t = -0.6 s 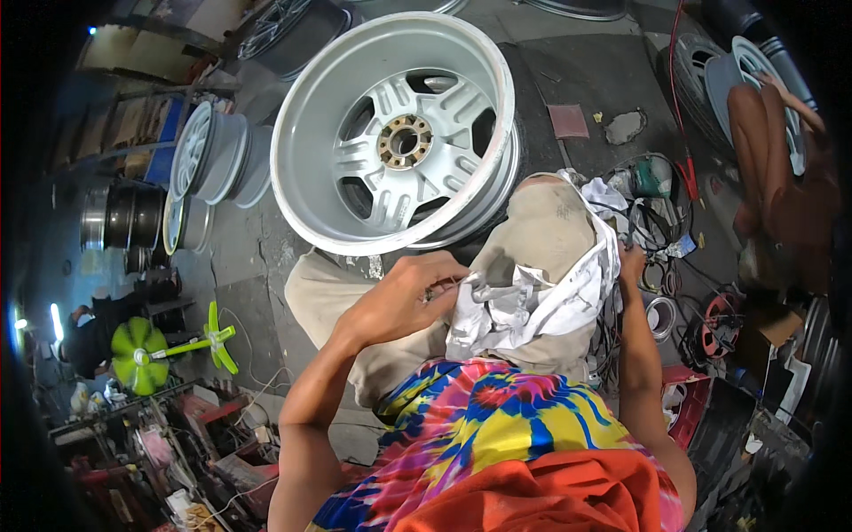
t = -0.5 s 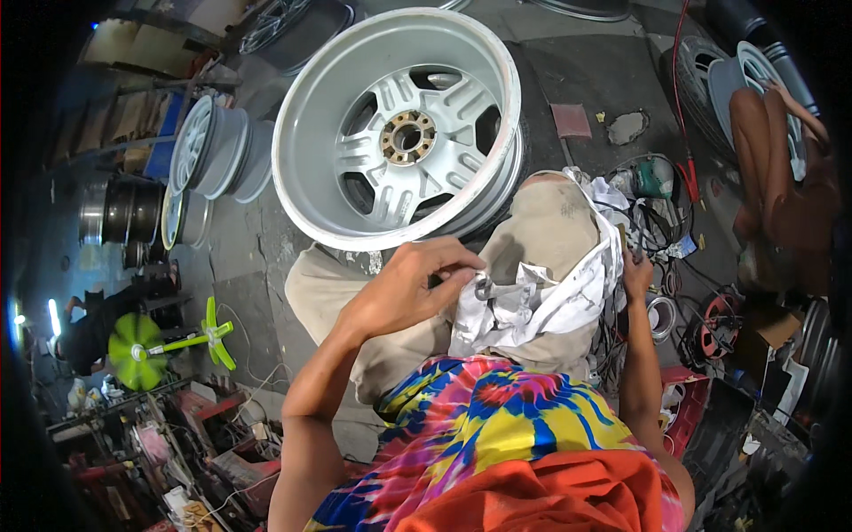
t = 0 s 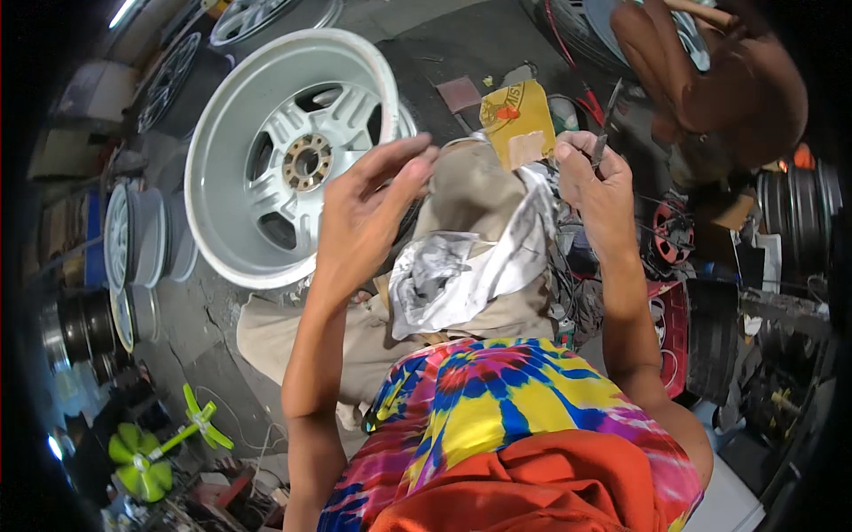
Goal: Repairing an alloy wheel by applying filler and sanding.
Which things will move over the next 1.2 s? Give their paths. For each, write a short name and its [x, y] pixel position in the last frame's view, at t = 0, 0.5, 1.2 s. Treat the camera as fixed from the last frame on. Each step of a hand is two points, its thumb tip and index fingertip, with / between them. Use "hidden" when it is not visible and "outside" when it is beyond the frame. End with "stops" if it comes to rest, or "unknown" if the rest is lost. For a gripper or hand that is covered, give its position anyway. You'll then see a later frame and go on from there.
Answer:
yellow card with pink filler: [516, 124] [439, 178] [403, 169]
thin dark metal blade: [604, 129] [535, 159] [468, 183]
left hand: [422, 166]/[425, 148] [407, 150]/[426, 153] [370, 144]/[401, 154]
right hand: [563, 148]/[555, 148] [497, 178]/[495, 173] [479, 188]/[481, 176]

